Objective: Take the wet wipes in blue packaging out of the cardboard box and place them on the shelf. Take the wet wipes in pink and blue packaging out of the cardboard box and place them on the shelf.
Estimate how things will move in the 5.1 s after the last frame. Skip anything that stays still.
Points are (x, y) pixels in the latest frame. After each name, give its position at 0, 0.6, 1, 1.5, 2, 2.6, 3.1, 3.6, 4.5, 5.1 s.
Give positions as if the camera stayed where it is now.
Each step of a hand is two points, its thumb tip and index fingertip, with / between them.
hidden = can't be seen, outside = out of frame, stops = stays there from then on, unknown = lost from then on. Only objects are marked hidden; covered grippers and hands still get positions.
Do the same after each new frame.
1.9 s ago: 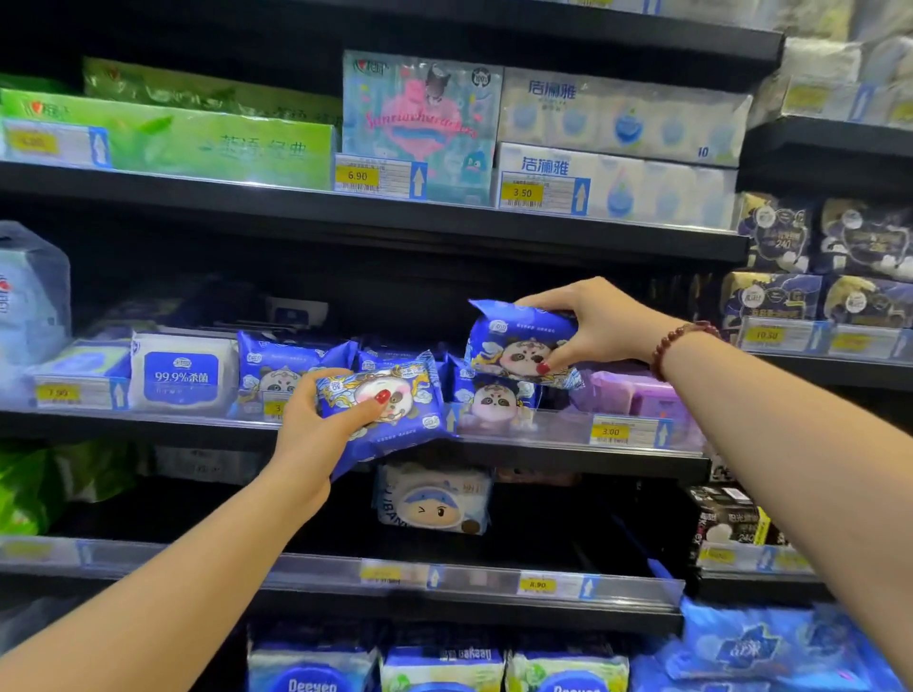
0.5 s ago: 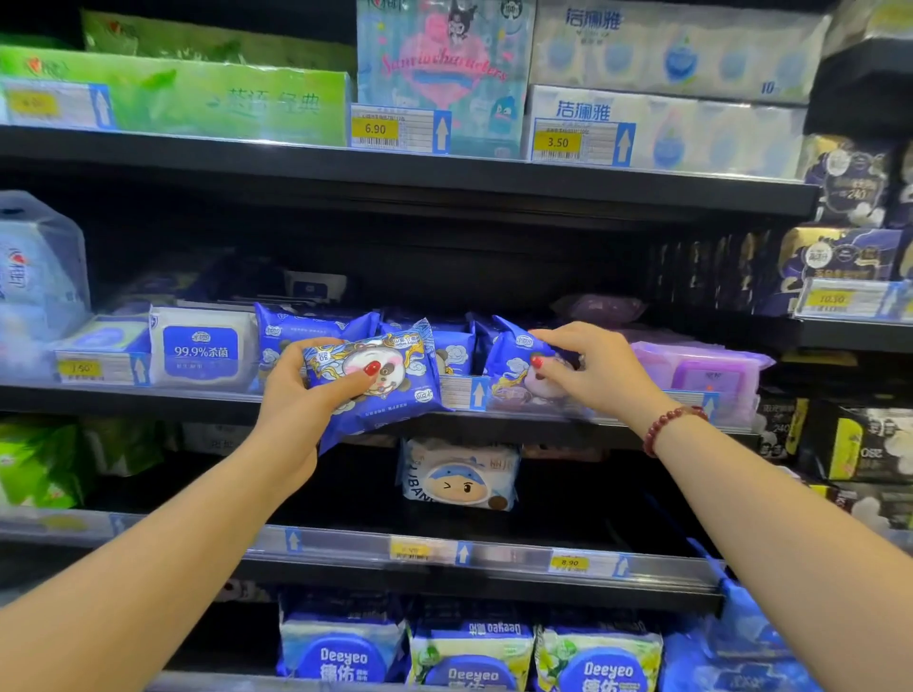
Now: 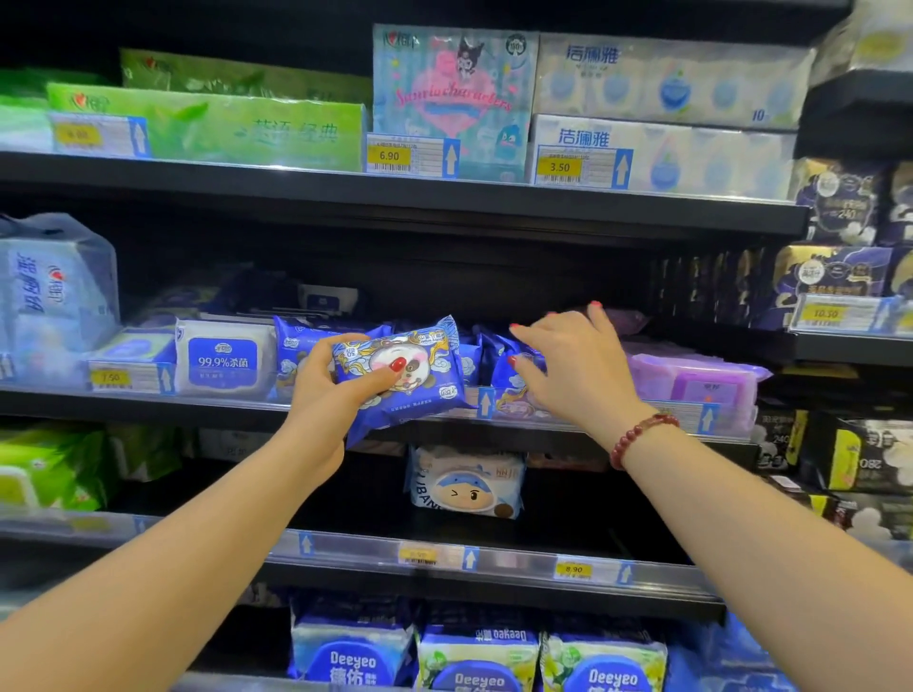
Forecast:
blue panda wet wipes pack: (399, 374) (421, 322) (438, 321) (430, 343) (439, 349) (433, 361) (432, 367) (433, 370) hidden hidden
left hand: (394, 362)/(368, 340) (397, 314)/(381, 309) (384, 331)/(361, 269) (403, 364)/(412, 300) (405, 359)/(419, 313) (397, 365)/(404, 321) (408, 360)/(411, 328) (400, 394)/(410, 349) outside outside
right hand: (504, 356)/(504, 321) (431, 326)/(426, 328) (436, 308)/(432, 292) (431, 362)/(427, 304) (440, 366)/(430, 309) (443, 359)/(416, 314) (446, 369)/(422, 323) (449, 393)/(436, 339) outside outside

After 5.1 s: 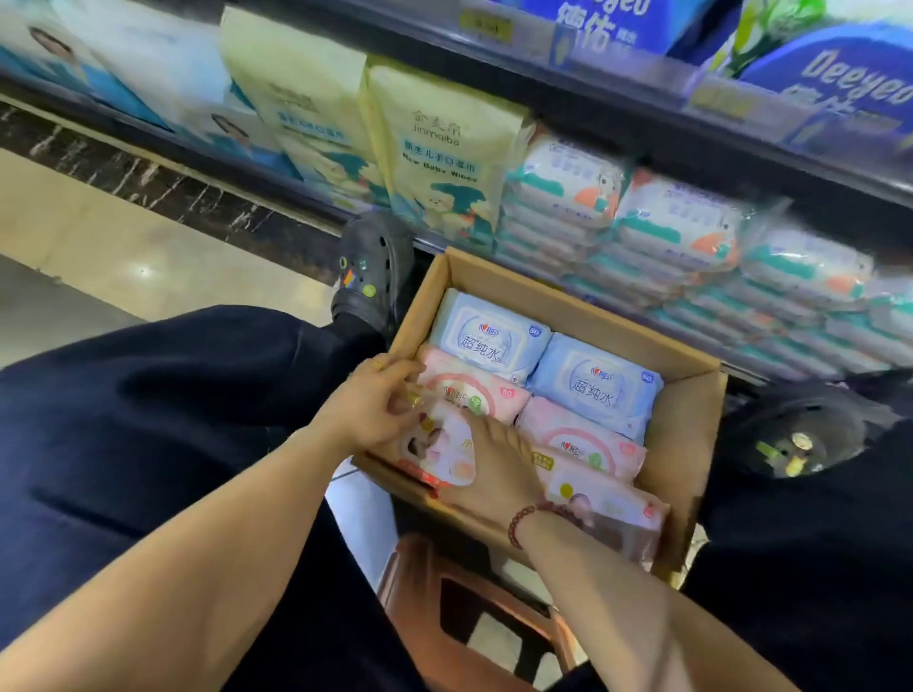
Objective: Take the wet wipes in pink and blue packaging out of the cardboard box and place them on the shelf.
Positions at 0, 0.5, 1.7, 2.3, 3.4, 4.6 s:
orange baby wipes pack: (435, 439) (431, 435) (466, 382) (436, 387) (452, 385) hidden
orange baby wipes pack: (599, 514) (599, 514) (576, 512) (579, 420) (586, 424) hidden
left hand: (421, 416)/(420, 374) (414, 403)/(412, 359) (447, 377)/(433, 329) (418, 388)/(403, 343) (438, 381)/(409, 332) unknown
right hand: (434, 489)/(463, 408) (442, 479)/(466, 407) (580, 567)/(594, 463) (582, 456)/(624, 389) (566, 450)/(615, 424) unknown

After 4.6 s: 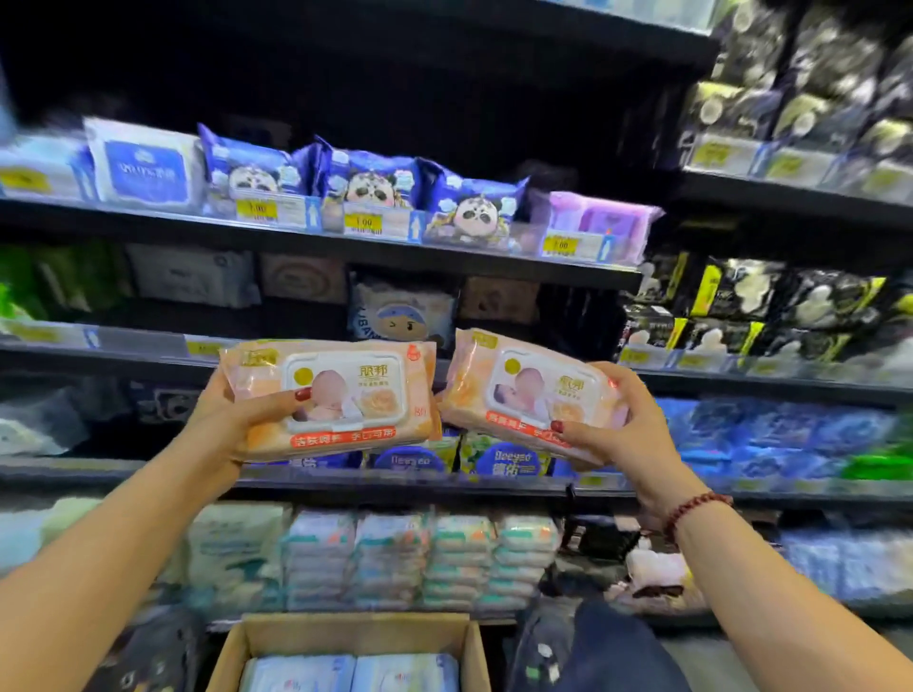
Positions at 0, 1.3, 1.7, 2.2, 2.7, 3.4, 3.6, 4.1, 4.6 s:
orange baby wipes pack: (332, 397) (370, 376) (383, 370) (387, 377) (413, 361) (508, 314) (520, 317) (529, 334) (522, 330)
orange baby wipes pack: (532, 395) (510, 324) (514, 326) (509, 319) (512, 315) (516, 306) (517, 303) stops
left hand: (301, 408)/(278, 363) (349, 388)/(330, 355) (363, 388)/(339, 357) (365, 388)/(339, 364) (399, 373)/(363, 341) (482, 309)/(456, 299) (491, 321)/(470, 307) (490, 337)/(482, 327) (497, 337)/(477, 311)
right hand: (555, 433)/(582, 376) (514, 329)/(540, 324) (522, 327)/(526, 294) (511, 314)/(521, 293) (513, 325)/(516, 314) (528, 336)/(538, 316) (538, 326)/(553, 312) (552, 347)/(574, 321) (542, 343)/(557, 322)

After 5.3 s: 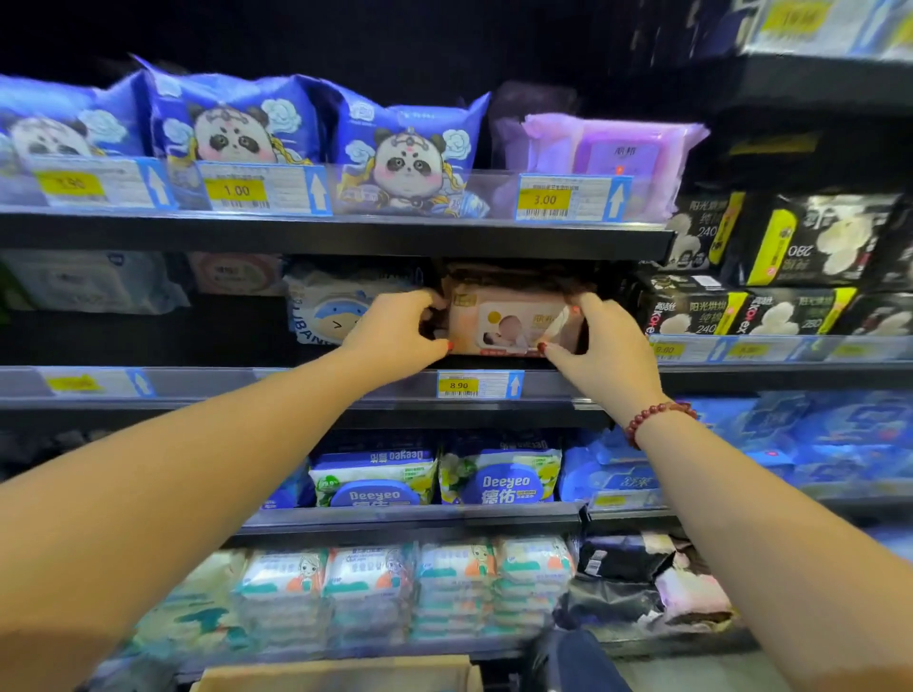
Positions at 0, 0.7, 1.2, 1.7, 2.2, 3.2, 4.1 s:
orange baby wipes pack: (511, 322) (492, 355) hidden hidden hidden hidden hidden
left hand: (446, 343)/(439, 305) (244, 674)/(253, 588) outside outside outside outside outside
right hand: (545, 347)/(566, 310) (358, 657)/(371, 575) outside outside outside outside outside/(309, 691)

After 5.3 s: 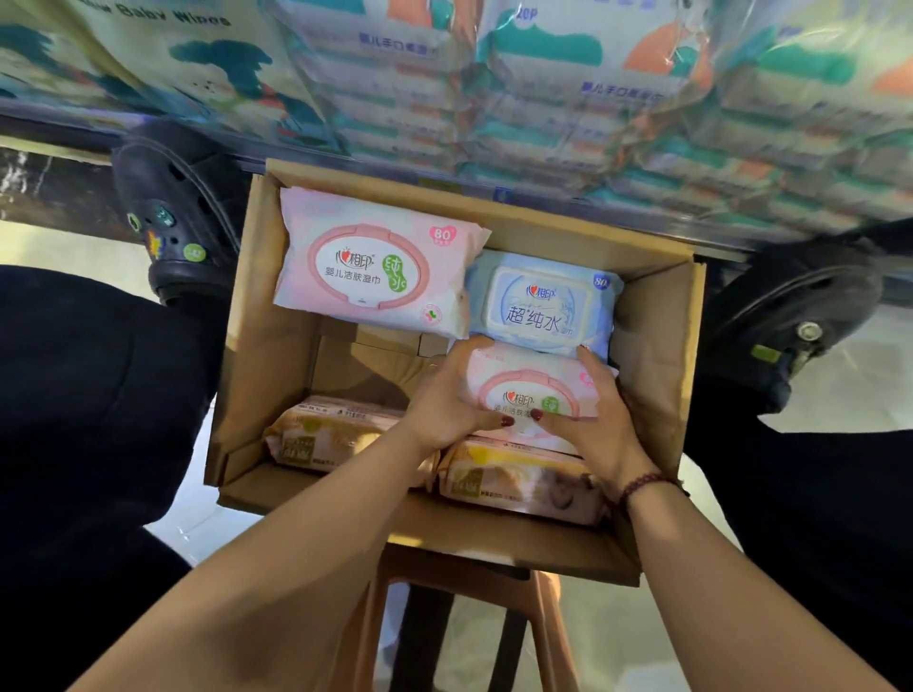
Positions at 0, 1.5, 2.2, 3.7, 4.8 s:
pink wet wipes pack: (374, 265) (382, 263) (403, 284) (217, 215) hidden
pink wet wipes pack: (531, 395) (597, 301) (581, 311) (697, 347) hidden
left hand: (513, 422)/(493, 345) (324, 250)/(297, 226) (369, 301)/(313, 217) outside unknown
right hand: (530, 421)/(574, 352) (634, 322)/(685, 257) (594, 321)/(647, 249) (783, 389)/(884, 164) unknown

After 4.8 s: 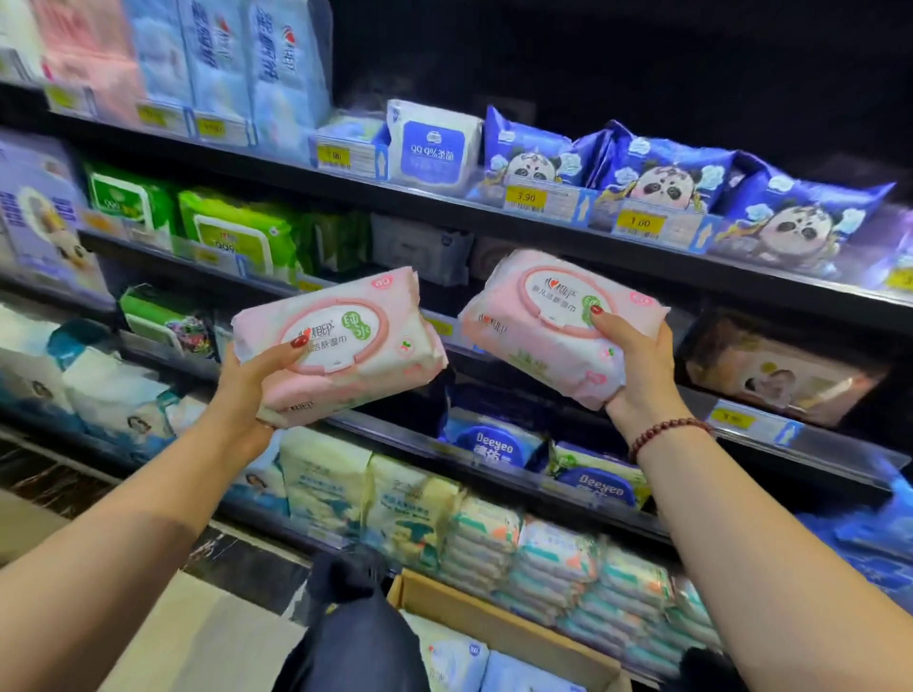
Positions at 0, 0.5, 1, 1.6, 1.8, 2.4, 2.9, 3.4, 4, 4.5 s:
pink wet wipes pack: (340, 344) (349, 331) (343, 333) (343, 334) (347, 333) (444, 302) (491, 279) (505, 297) (511, 302) (520, 314)
pink wet wipes pack: (561, 322) (506, 287) (501, 293) (502, 281) (503, 280) (510, 256) stops
left hand: (309, 349)/(307, 324) (317, 334)/(299, 313) (321, 343)/(298, 313) (306, 342)/(300, 316) (313, 342)/(309, 318) (420, 289)/(392, 294) (465, 251)/(451, 267) (473, 304)/(456, 244) (469, 305)/(456, 267) (509, 476)/(513, 421)
right hand: (585, 317)/(620, 304) (514, 268)/(539, 282) (516, 304)/(548, 267) (512, 293)/(514, 251) (513, 296)/(517, 255) (486, 302)/(487, 305) (522, 278)/(528, 288) (527, 315)/(547, 300) (542, 324)/(569, 273) (577, 523)/(587, 454)

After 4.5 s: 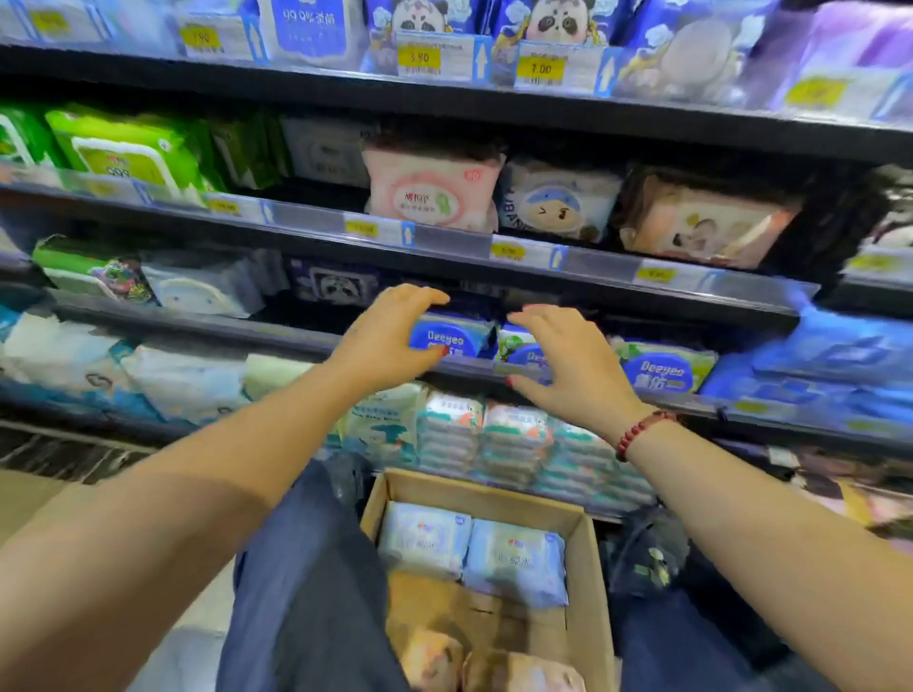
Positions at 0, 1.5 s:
light blue wet wipes pack: (424, 539) (418, 559)
light blue wet wipes pack: (515, 561) (518, 580)
left hand: (445, 354)/(444, 304) (432, 540)/(408, 505)
right hand: (510, 384)/(515, 323) (508, 583)/(534, 538)

